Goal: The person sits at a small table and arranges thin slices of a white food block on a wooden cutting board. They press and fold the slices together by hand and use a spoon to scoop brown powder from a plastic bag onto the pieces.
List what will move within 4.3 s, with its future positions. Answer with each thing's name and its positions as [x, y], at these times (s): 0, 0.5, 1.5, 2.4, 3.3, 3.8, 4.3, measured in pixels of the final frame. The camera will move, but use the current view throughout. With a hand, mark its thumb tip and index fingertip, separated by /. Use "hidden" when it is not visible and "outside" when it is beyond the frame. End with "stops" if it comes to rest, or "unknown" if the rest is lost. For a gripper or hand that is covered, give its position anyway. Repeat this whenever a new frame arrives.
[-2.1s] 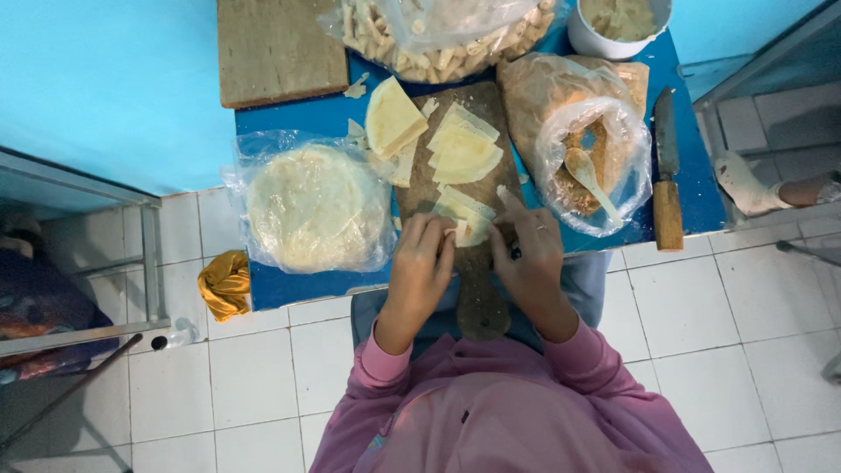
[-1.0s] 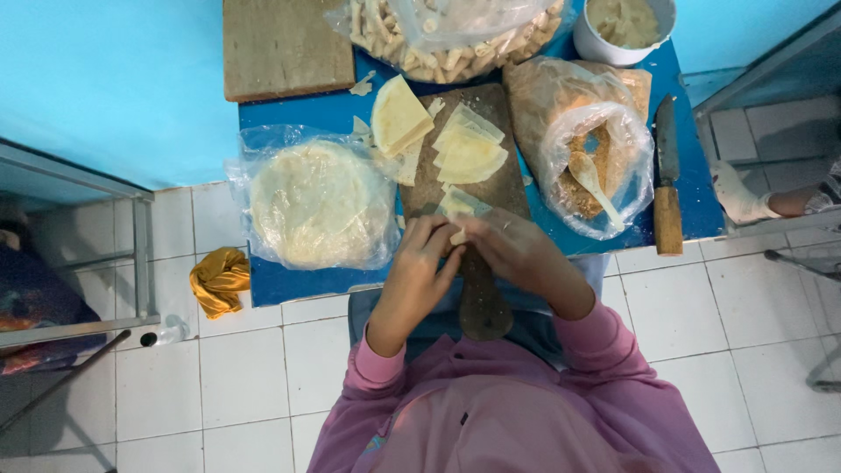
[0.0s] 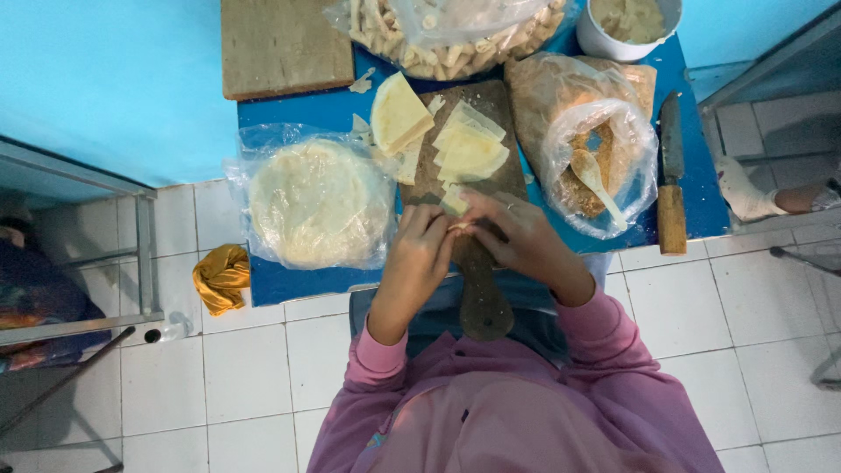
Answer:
thin pale pastry wrapper: [459, 222] [456, 210] [465, 178] hidden hidden [346, 30] hidden
left hand: [454, 234]/[453, 222] [448, 221]/[453, 211] [448, 209]/[435, 173] [449, 221]/[434, 201] [450, 210]/[444, 198] [454, 208]/[450, 189] [453, 211]/[434, 183]
right hand: [473, 231]/[465, 192] [471, 215]/[456, 187] [477, 190]/[484, 158] [577, 156]/[636, 107] [439, 136]/[433, 114] [358, 59]/[330, 36] [469, 201]/[468, 174]

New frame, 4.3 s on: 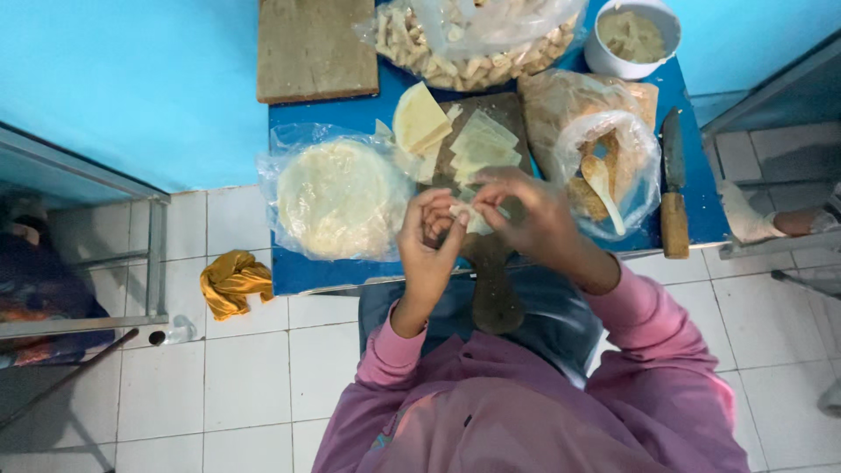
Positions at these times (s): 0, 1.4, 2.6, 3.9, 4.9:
white plastic spoon: [602, 189] [595, 195] [614, 187] [489, 215] [599, 181]
left hand: [463, 218]/[446, 191] [447, 233]/[436, 214] [444, 230]/[432, 213] [449, 224]/[444, 220] [460, 230]/[462, 220]
right hand: [479, 208]/[480, 181] [601, 218]/[621, 199] [648, 199]/[669, 181] [527, 232]/[536, 226] [492, 225]/[504, 186]

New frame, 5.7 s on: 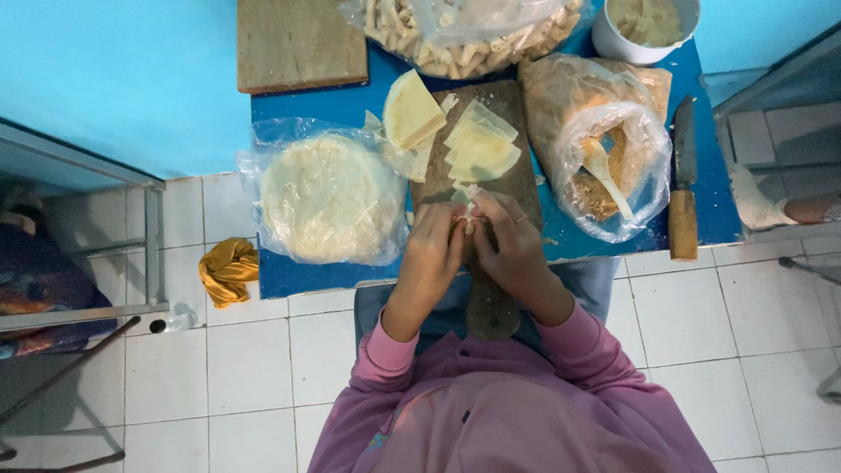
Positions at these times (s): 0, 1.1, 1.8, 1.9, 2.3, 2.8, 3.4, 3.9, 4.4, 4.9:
white plastic spoon: [605, 175] [605, 175] [605, 175] [605, 175] [605, 175] [605, 175] [605, 175] [605, 175] [605, 175] [589, 160]
thin pale pastry wrapper: [467, 213] [464, 208] [464, 212] [464, 213] [464, 204] [462, 203] [453, 186] [476, 189] hidden hidden
left hand: [462, 224]/[463, 208] [461, 225]/[463, 213] [459, 221]/[460, 210] [461, 222]/[459, 210] [456, 215]/[458, 207] [451, 203]/[454, 194] [439, 195]/[441, 171] [468, 198]/[456, 163] [466, 131]/[442, 107] [462, 112]/[453, 94]
right hand: [476, 221]/[479, 192] [479, 222]/[474, 181] [480, 223]/[473, 196] [477, 220]/[470, 191] [480, 206]/[463, 179] [473, 204]/[455, 175] [469, 189]/[455, 157] [484, 200]/[483, 135] unknown

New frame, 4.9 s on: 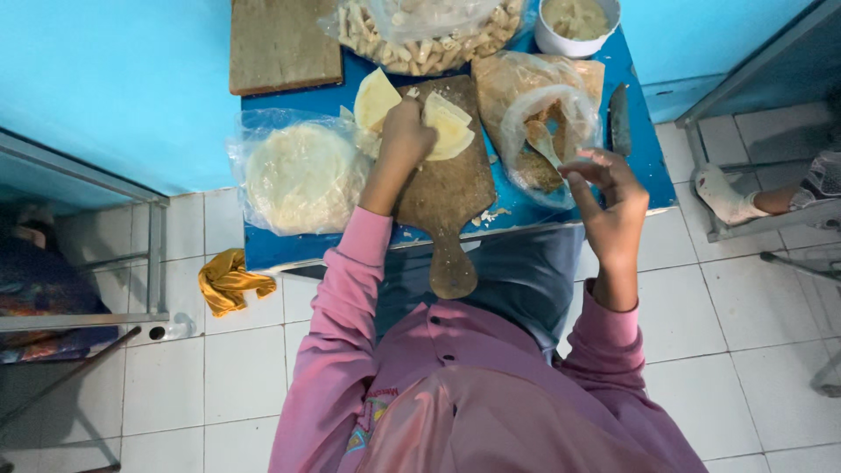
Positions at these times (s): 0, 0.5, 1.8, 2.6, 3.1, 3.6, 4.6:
white plastic spoon: [548, 148] [547, 153] [543, 149] [577, 162] [473, 195] [454, 209] [560, 161]
thin pale pastry wrapper: [449, 130] [452, 129] [441, 190] stops
left hand: [437, 116]/[428, 100] [443, 102]/[433, 90] [422, 194]/[414, 186] [424, 224]/[406, 223] [425, 225]/[416, 222] [415, 210]/[411, 205] [429, 220]/[433, 207]
right hand: [573, 177]/[584, 153] [558, 180]/[577, 155] [576, 165]/[580, 149] [617, 171]/[645, 152] [513, 195]/[530, 173] [495, 224]/[496, 215] [468, 205]/[478, 168]

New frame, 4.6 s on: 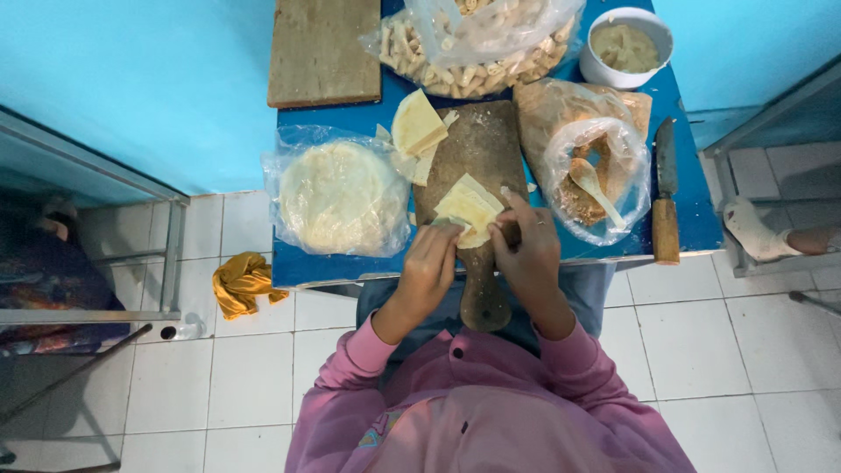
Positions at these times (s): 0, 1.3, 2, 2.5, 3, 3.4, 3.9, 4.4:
thin pale pastry wrapper: [468, 218] [463, 234] [462, 222] [462, 223] [457, 215] [456, 210] [452, 207] [470, 201]
left hand: [453, 241]/[458, 228] [462, 253]/[460, 235] [454, 233]/[456, 226] [452, 235]/[457, 223] [454, 225]/[453, 221] [450, 223]/[449, 212] [441, 212]/[443, 196] [461, 218]/[447, 183]
right hand: [493, 227]/[508, 192] [477, 251]/[460, 222] [474, 227]/[463, 198] [471, 227]/[459, 187] [469, 223]/[453, 187] [461, 223]/[448, 193] [460, 213]/[449, 179] [482, 204]/[492, 156]

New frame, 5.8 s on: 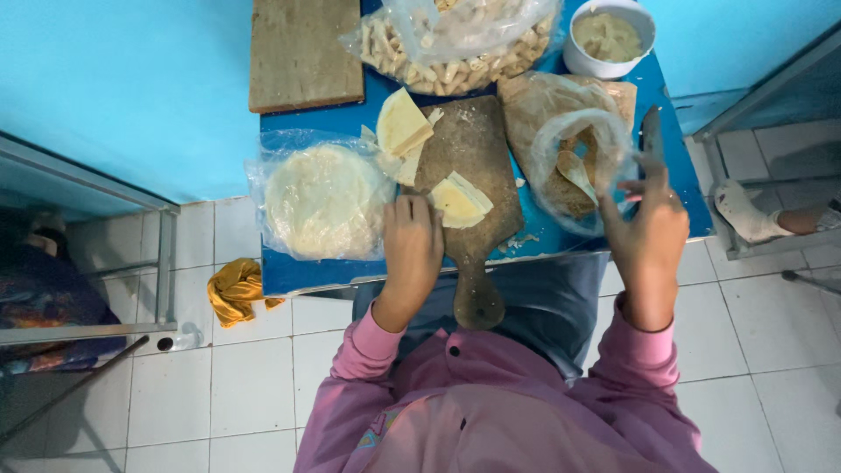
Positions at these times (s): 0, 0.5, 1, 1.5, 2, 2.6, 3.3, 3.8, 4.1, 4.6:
white plastic spoon: [578, 176] [584, 170] [584, 181] [587, 191] [472, 223] [466, 224] [551, 194] [580, 178] stops
thin pale pastry wrapper: [459, 202] [458, 219] [453, 220] stops
left hand: [438, 215]/[428, 203] [444, 239]/[438, 224] [427, 236]/[423, 220] [425, 237]/[418, 219] [428, 234]/[423, 218] [430, 233]/[423, 219] [434, 236]/[428, 224] [434, 241]/[437, 231] [442, 240]/[443, 230] [446, 242]/[448, 231]
right hand: [599, 193]/[630, 161] [598, 187]/[631, 156] [613, 189]/[645, 157] [632, 202]/[663, 182] [516, 231]/[528, 206] [516, 230]/[528, 213] [600, 211]/[622, 194] [503, 233]/[509, 206] [481, 236]/[489, 199] [467, 239]/[487, 192]

